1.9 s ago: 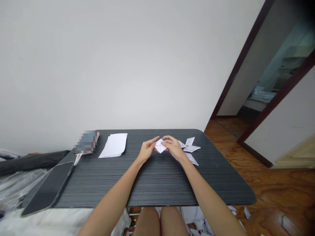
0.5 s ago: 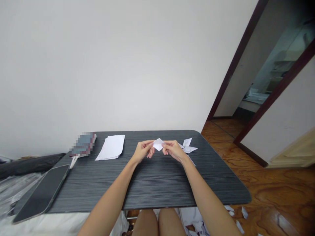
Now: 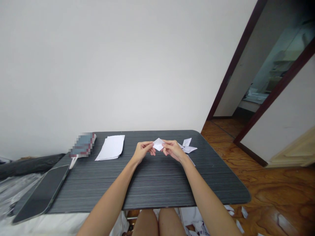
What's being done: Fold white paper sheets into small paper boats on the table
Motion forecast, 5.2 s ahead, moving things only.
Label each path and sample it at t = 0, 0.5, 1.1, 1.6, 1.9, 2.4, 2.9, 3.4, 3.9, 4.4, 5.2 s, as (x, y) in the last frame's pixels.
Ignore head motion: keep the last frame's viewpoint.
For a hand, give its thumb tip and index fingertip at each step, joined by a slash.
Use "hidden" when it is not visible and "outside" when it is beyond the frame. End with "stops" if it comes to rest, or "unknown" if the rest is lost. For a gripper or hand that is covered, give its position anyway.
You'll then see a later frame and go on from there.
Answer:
small white paper boat: (158, 144) (159, 146) (158, 148) stops
left hand: (155, 144)/(157, 144) (155, 145)/(157, 143) (155, 146)/(156, 142) (154, 145)/(155, 149) (157, 148)/(156, 153) (157, 147)/(160, 143) (159, 149)/(161, 145) (159, 151)/(161, 146) (159, 151)/(160, 146) (157, 149)/(161, 145) (157, 147)/(159, 144)
right hand: (163, 145)/(158, 140) (163, 146)/(159, 143) (162, 145)/(158, 145) (161, 144)/(161, 146) (158, 146)/(158, 148) (160, 144)/(160, 143) (158, 148)/(156, 142) (158, 148)/(156, 147) (158, 148)/(157, 150) (161, 148)/(158, 142) (159, 148)/(155, 146)

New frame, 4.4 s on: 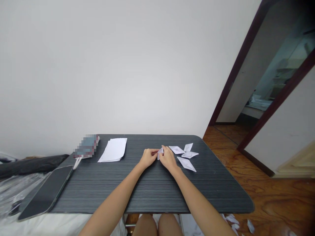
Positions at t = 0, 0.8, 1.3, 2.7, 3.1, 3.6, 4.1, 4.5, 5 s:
left hand: (158, 153)/(162, 150) (158, 151)/(161, 148) (156, 147)/(159, 146) (159, 149)/(161, 160) (159, 153)/(161, 150) (158, 152)/(161, 148) (154, 148)/(156, 147) (154, 151)/(158, 151) (159, 158)/(159, 153)
right hand: (162, 153)/(159, 146) (160, 152)/(157, 150) (160, 150)/(157, 145) (160, 148)/(157, 150) (158, 150)/(156, 151) (159, 150)/(157, 151) (163, 149)/(159, 145) (162, 156)/(160, 155) (163, 154)/(160, 156)

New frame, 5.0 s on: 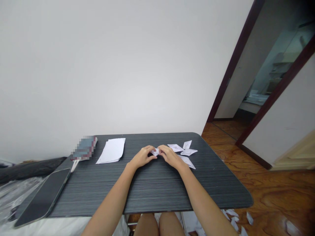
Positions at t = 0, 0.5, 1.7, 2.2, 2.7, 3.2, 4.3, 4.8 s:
small white paper boat: (156, 152) (157, 148) (158, 151) (157, 154) (156, 156) (153, 156) (165, 154) (171, 151)
left hand: (157, 157)/(158, 152) (156, 152)/(157, 151) (157, 152)/(158, 156) (156, 150)/(157, 158) (157, 156)/(159, 160) (151, 149)/(154, 152) (147, 144)/(149, 146) (125, 150)/(120, 148)
right hand: (161, 153)/(159, 155) (159, 152)/(159, 153) (159, 151)/(158, 153) (158, 151)/(158, 157) (159, 154)/(158, 158) (159, 152)/(155, 153) (168, 153)/(164, 149) (178, 147)/(173, 146)

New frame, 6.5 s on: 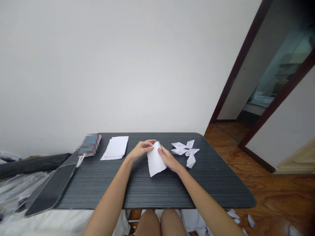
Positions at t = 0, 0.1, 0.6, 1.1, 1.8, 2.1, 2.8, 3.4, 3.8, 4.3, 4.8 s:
white paper sheet: (156, 160) (157, 159) (159, 161) (166, 157) (162, 155) (162, 155) (161, 155) (158, 154) (155, 152) (159, 147) (158, 156)
left hand: (154, 147)/(155, 149) (155, 147)/(156, 148) (158, 148)/(157, 149) (159, 152)/(160, 150) (157, 145)/(158, 143) (157, 145)/(158, 143) (157, 144)/(157, 144) (154, 143)/(154, 144) (149, 141)/(149, 141) (151, 141)/(151, 137) (155, 146)/(155, 149)
right hand: (158, 149)/(155, 142) (159, 148)/(155, 143) (159, 150)/(158, 145) (166, 144)/(167, 145) (165, 145)/(167, 147) (164, 145)/(167, 147) (164, 146)/(166, 146) (162, 147)/(161, 148) (160, 154)/(160, 155) (166, 146)/(163, 147) (163, 148)/(161, 151)

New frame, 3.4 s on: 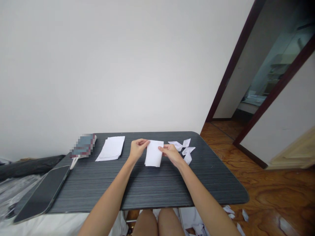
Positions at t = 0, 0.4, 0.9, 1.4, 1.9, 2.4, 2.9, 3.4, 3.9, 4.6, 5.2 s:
white paper sheet: (154, 153) (151, 151) (155, 146) (154, 155) (153, 143) (157, 147) (158, 149) (160, 148) (160, 148) (160, 148) (164, 157)
left hand: (150, 142)/(150, 143) (146, 140)/(146, 141) (147, 141)/(147, 137) (151, 146)/(152, 148) (144, 139)/(145, 145) (151, 144)/(152, 145) (151, 142)/(154, 147) (154, 144)/(156, 151) (155, 145)/(156, 151) (156, 147)/(157, 152) (161, 153)/(160, 160)
right hand: (159, 147)/(157, 148) (156, 153)/(157, 155) (162, 145)/(160, 147) (160, 148)/(158, 151) (165, 140)/(160, 143) (158, 147)/(156, 146) (162, 147)/(158, 144) (164, 148)/(159, 143) (165, 148)/(159, 144) (169, 143)/(163, 140) (161, 146)/(160, 150)

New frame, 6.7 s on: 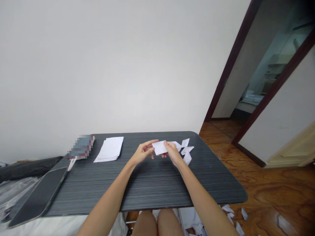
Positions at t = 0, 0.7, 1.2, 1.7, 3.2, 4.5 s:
left hand: (155, 148)/(158, 141) (155, 149)/(157, 149) (155, 147)/(157, 142) (155, 147)/(157, 145) (154, 149)/(155, 151) (155, 147)/(157, 149)
right hand: (164, 141)/(161, 147) (163, 141)/(161, 145) (161, 145)/(163, 146) (160, 145)/(164, 146) (155, 151)/(155, 154) (159, 149)/(155, 147)

